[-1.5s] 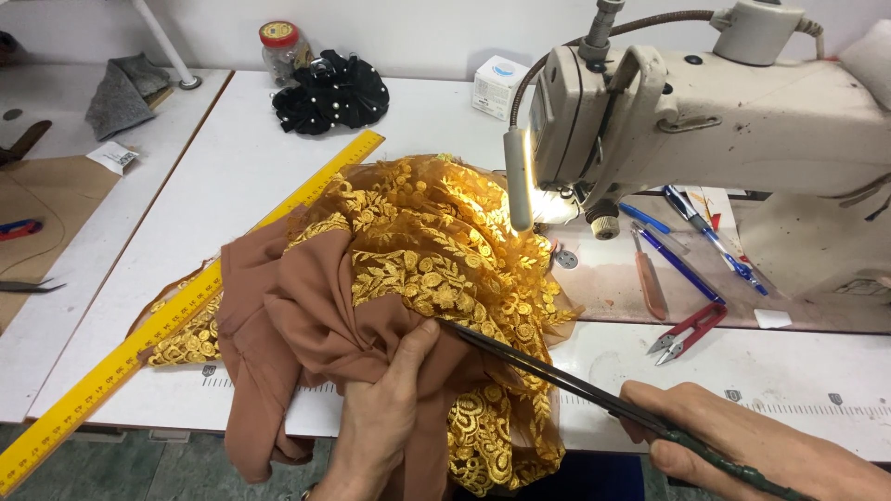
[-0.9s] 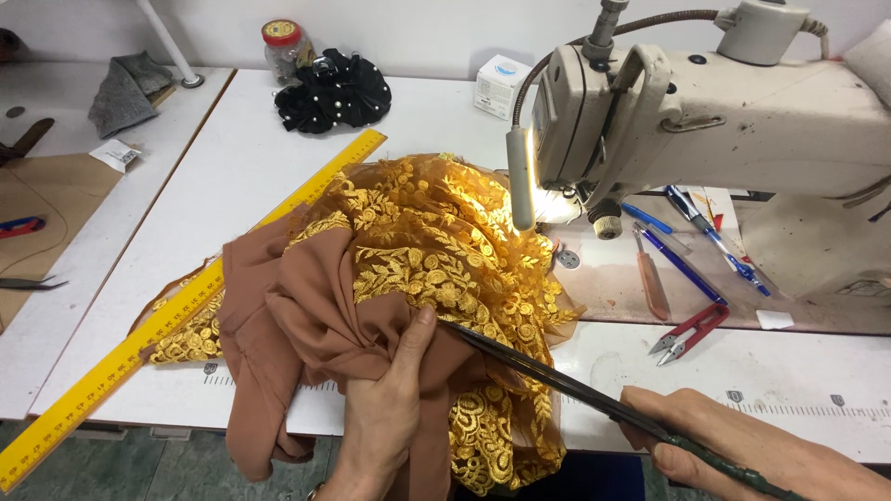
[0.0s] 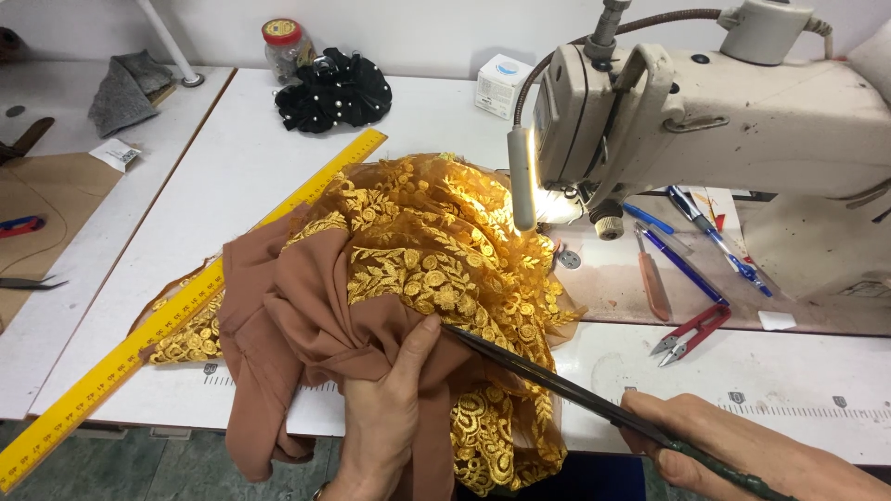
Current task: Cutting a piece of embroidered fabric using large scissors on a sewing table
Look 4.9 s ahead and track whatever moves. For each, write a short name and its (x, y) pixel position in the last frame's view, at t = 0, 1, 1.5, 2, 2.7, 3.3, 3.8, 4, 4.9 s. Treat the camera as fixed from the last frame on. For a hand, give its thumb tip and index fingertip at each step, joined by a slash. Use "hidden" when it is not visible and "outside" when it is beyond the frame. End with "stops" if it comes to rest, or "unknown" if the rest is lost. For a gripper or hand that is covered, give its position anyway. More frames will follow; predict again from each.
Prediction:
left hand: (433, 323)/(406, 300) (431, 316)/(403, 293) (434, 318)/(406, 291) (423, 324)/(406, 296) (428, 331)/(414, 309) (425, 339)/(404, 304) (423, 319)/(393, 290) (424, 321)/(390, 290) (420, 309)/(368, 277)
right hand: (662, 457)/(624, 398) (626, 448)/(650, 449) (621, 452)/(655, 441) (620, 446)/(655, 446) (654, 451)/(624, 386) (650, 445)/(610, 388) (654, 437)/(607, 422) (658, 437)/(605, 396) (654, 448)/(616, 387)

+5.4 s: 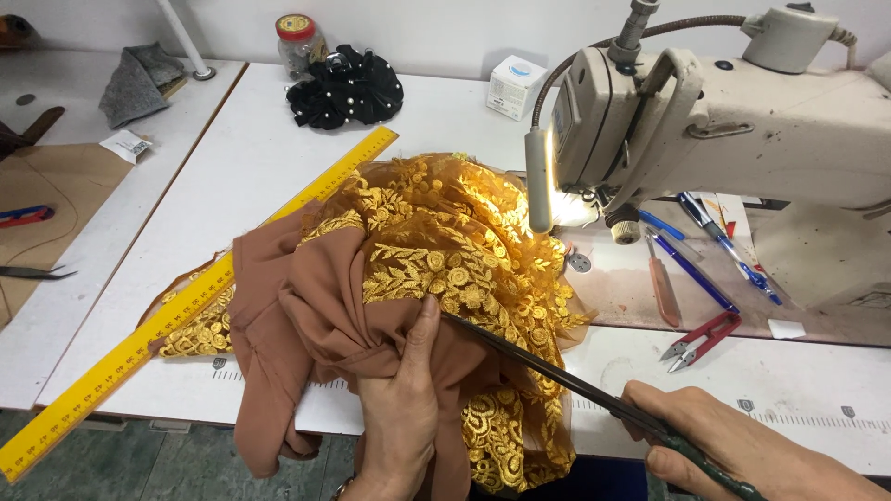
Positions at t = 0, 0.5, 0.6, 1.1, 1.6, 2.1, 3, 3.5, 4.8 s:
large black tailor's scissors: (613, 404) (614, 403) (614, 404) (616, 403) (632, 390) (484, 288) (505, 292) (493, 310) (648, 432)
left hand: (434, 311)/(411, 284) (430, 310)/(408, 282) (430, 312)/(416, 289) (442, 323)/(419, 299) (436, 327)/(399, 288) (427, 360)/(414, 331) (407, 320)/(392, 281) (407, 320)/(394, 286) (451, 308)/(409, 258)
right hand: (631, 444)/(643, 455) (629, 445)/(651, 452) (632, 446)/(647, 447) (638, 446)/(635, 439) (642, 432)/(654, 412) (503, 340)/(518, 332) (534, 337)/(544, 329) (508, 361)/(542, 341) (690, 480)/(669, 463)

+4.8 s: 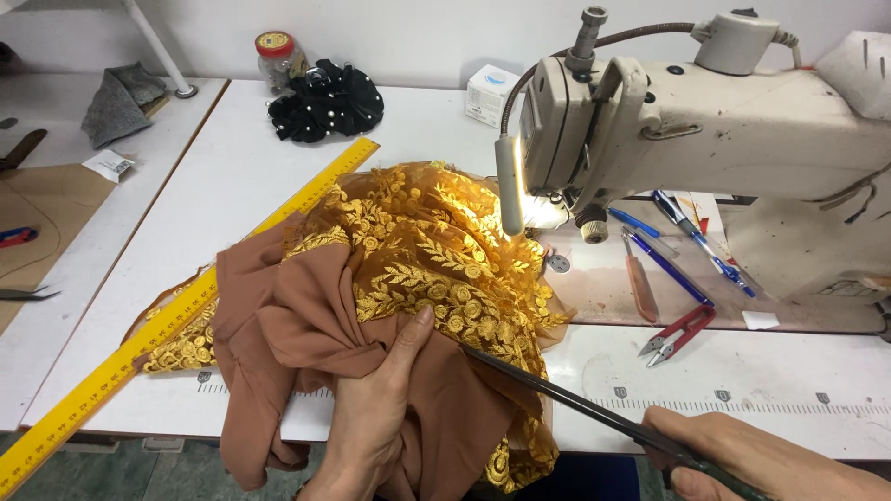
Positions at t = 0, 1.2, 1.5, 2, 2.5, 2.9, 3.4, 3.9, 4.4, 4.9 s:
large black tailor's scissors: (626, 426) (608, 410) (614, 409) (614, 408) (623, 404) (624, 403) (623, 403) (622, 401) (612, 398) (614, 399)
left hand: (424, 312)/(384, 265) (420, 316)/(387, 271) (423, 323)/(394, 282) (443, 349)/(415, 320) (443, 346)/(412, 297) (444, 347)/(416, 298) (447, 348)/(421, 301) (425, 327)/(395, 289) stops
right hand: (667, 470)/(649, 456) (646, 450)/(614, 396) (653, 450)/(621, 390) (655, 453)/(625, 388) (666, 448)/(631, 388) (668, 449)/(632, 389) (648, 446)/(646, 438) (650, 445)/(643, 431) (657, 444)/(629, 379) (642, 441)/(630, 418)

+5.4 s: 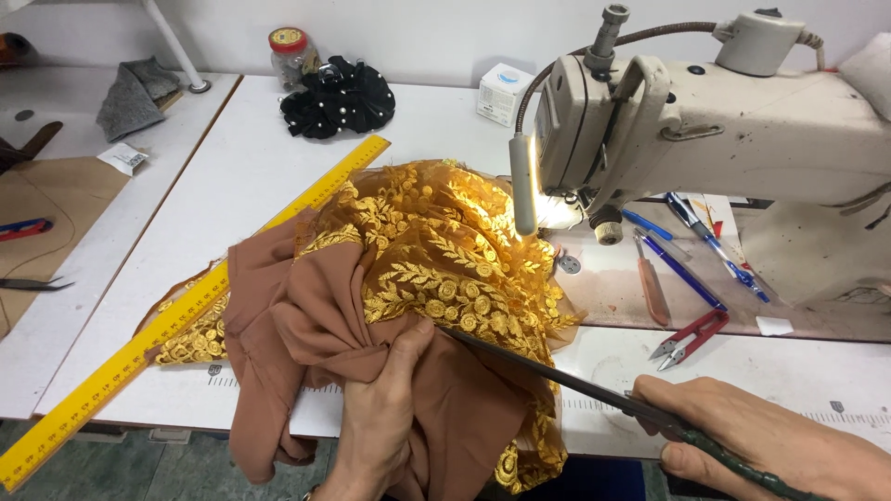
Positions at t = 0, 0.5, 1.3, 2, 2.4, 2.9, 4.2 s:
left hand: (424, 324)/(409, 295) (420, 325)/(416, 302) (428, 323)/(382, 278) (420, 316)/(391, 278) (419, 316)/(386, 277) (417, 314)/(383, 276) (421, 335)/(387, 289)
right hand: (664, 452)/(634, 390) (642, 445)/(647, 435) (641, 443)/(630, 418) (645, 445)/(625, 407) (631, 442)/(642, 421) (628, 446)/(646, 439) (647, 437)/(621, 395)

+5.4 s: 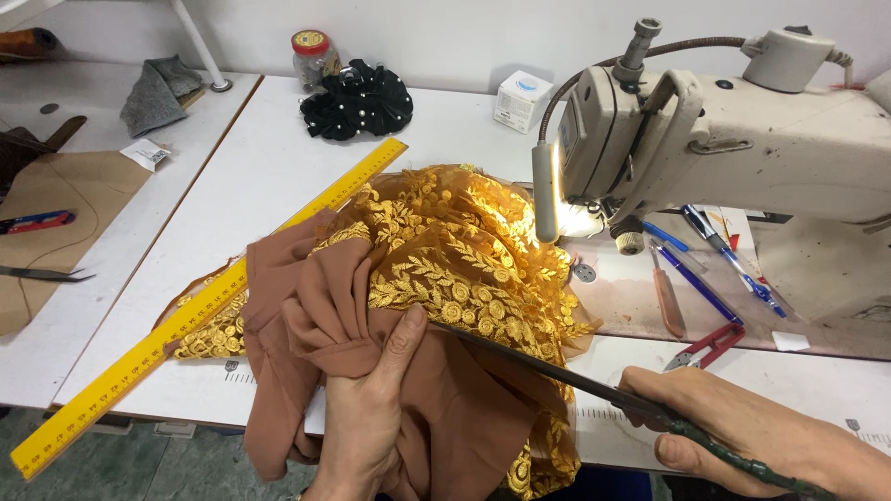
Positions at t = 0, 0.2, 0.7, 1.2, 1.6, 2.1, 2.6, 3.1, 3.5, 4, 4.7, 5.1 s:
large black tailor's scissors: (626, 401) (625, 401) (627, 402) (637, 397) (635, 405) (614, 396) (592, 399) (604, 398) (603, 398) (603, 397) (649, 397) (594, 337)
left hand: (418, 319)/(375, 271) (417, 318)/(372, 269) (418, 320)/(377, 272) (401, 318)/(362, 276) (400, 319)/(379, 287) (401, 350)/(370, 304) (397, 348)/(358, 305) (405, 349)/(354, 297) (386, 332)/(331, 289) (386, 328)/(333, 281) (388, 333)/(363, 298) (536, 378)/(526, 326)
right hand: (660, 448)/(630, 404) (666, 449)/(622, 380) (645, 446)/(655, 439) (660, 439)/(647, 421) (667, 448)/(630, 401) (642, 437)/(633, 438) (627, 436)/(613, 442) (625, 436)/(626, 437) (626, 441)/(627, 435) (622, 438)/(628, 435) (688, 443)/(650, 391) (586, 387)/(589, 360)

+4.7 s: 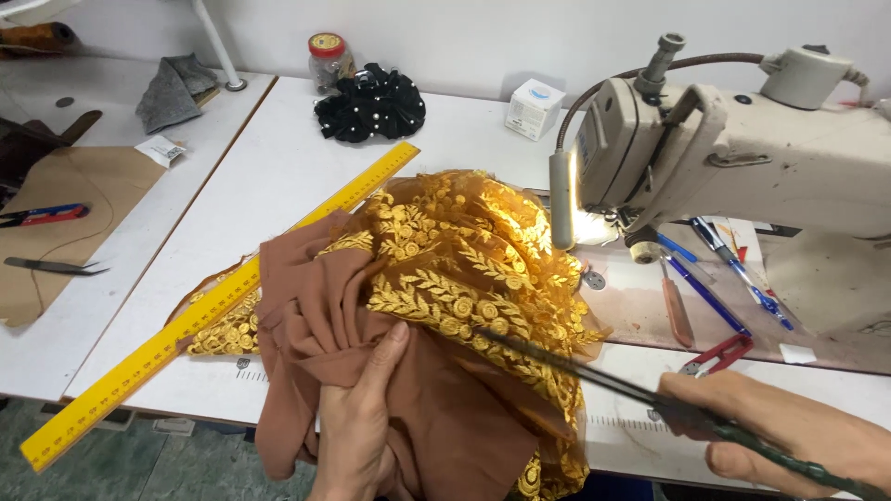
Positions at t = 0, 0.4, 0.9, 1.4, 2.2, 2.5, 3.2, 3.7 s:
large black tailor's scissors: (661, 404) (613, 341) (586, 313) (579, 299) (542, 279) (541, 280) (676, 441) (661, 444)
brown garment with gold embroidered lace: (418, 327) (434, 318) (443, 316) (440, 318) (440, 319) (438, 317) (441, 318) (444, 321)
left hand: (406, 333)/(381, 297) (552, 381)/(541, 329) (510, 362)/(519, 347) (473, 345)/(470, 325) (457, 325)/(435, 286) (463, 333)/(449, 300) (485, 322)/(441, 279) (480, 316)/(437, 268)
right hand: (701, 450)/(662, 398) (605, 391)/(608, 365) (580, 352)/(594, 346) (583, 333)/(596, 332) (541, 305)/(559, 307) (538, 330)/(556, 329) (719, 481)/(683, 456) (701, 490)/(658, 427)

